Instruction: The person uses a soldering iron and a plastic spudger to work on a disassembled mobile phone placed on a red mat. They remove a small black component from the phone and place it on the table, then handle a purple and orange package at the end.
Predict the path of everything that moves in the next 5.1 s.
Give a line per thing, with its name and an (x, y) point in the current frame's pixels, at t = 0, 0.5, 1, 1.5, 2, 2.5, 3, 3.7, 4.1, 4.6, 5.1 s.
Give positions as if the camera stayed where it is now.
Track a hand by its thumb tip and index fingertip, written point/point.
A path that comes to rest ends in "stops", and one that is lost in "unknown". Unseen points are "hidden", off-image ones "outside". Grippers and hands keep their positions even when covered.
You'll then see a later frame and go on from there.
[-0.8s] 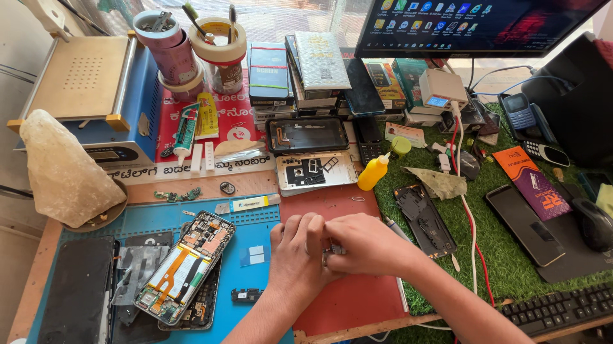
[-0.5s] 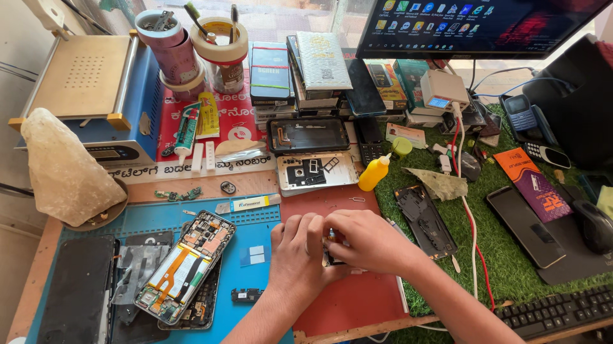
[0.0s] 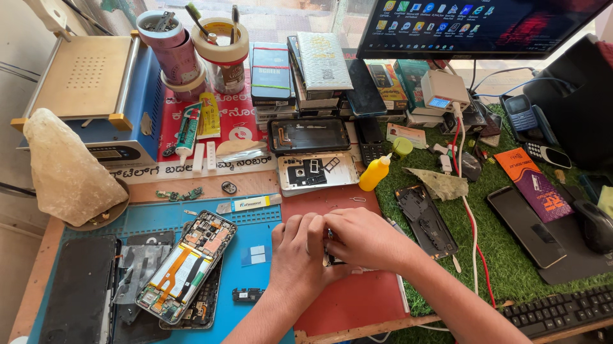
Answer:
purple and orange package: (532, 183) (532, 183) (532, 183) (532, 183) (532, 183) (536, 178) (583, 186) outside outside (429, 340) (393, 328)
left hand: (356, 271)/(323, 219) (355, 271)/(324, 219) (356, 272)/(324, 217) (359, 273)/(327, 217) (356, 267)/(334, 221) (357, 267)/(334, 222) (357, 268)/(334, 224) (421, 343)/(418, 326) outside/(427, 336) (403, 330)/(406, 300) (354, 307)/(359, 282)
right hand: (329, 245)/(330, 234) (326, 243)/(328, 234) (334, 239)/(337, 233) (403, 234)/(402, 230) (543, 195)/(563, 188) (527, 201)/(562, 183) (595, 203)/outside outside (604, 170)/outside (437, 323)/(433, 298) (439, 319)/(430, 312)

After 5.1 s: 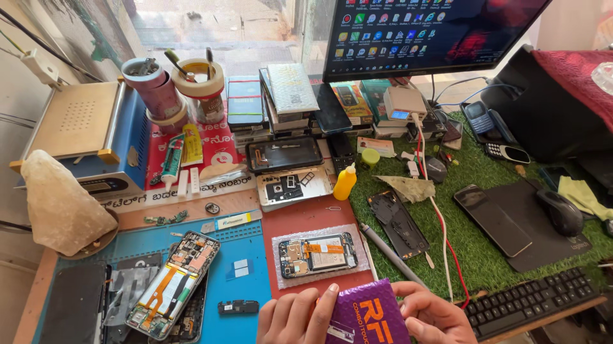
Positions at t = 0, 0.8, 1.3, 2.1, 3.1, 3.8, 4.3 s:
purple and orange package: (350, 318) (336, 306) (324, 264) (312, 270) (301, 270) (292, 272) (337, 277)
black replacement phone display: hidden hidden hidden (375, 249) (400, 237) (421, 244) (363, 296)
left hand: (328, 310)/(330, 285) (328, 302)/(323, 274) (306, 280)/(317, 234) (302, 284)/(302, 241) (300, 288)/(282, 241) (304, 288)/(299, 260) (300, 271)/(331, 275)
right hand: (411, 315)/(403, 309) (389, 289)/(386, 282) (364, 258)/(348, 252) (390, 240)/(386, 240) (433, 236)/(437, 221) (457, 253)/(467, 236) (412, 322)/(408, 308)

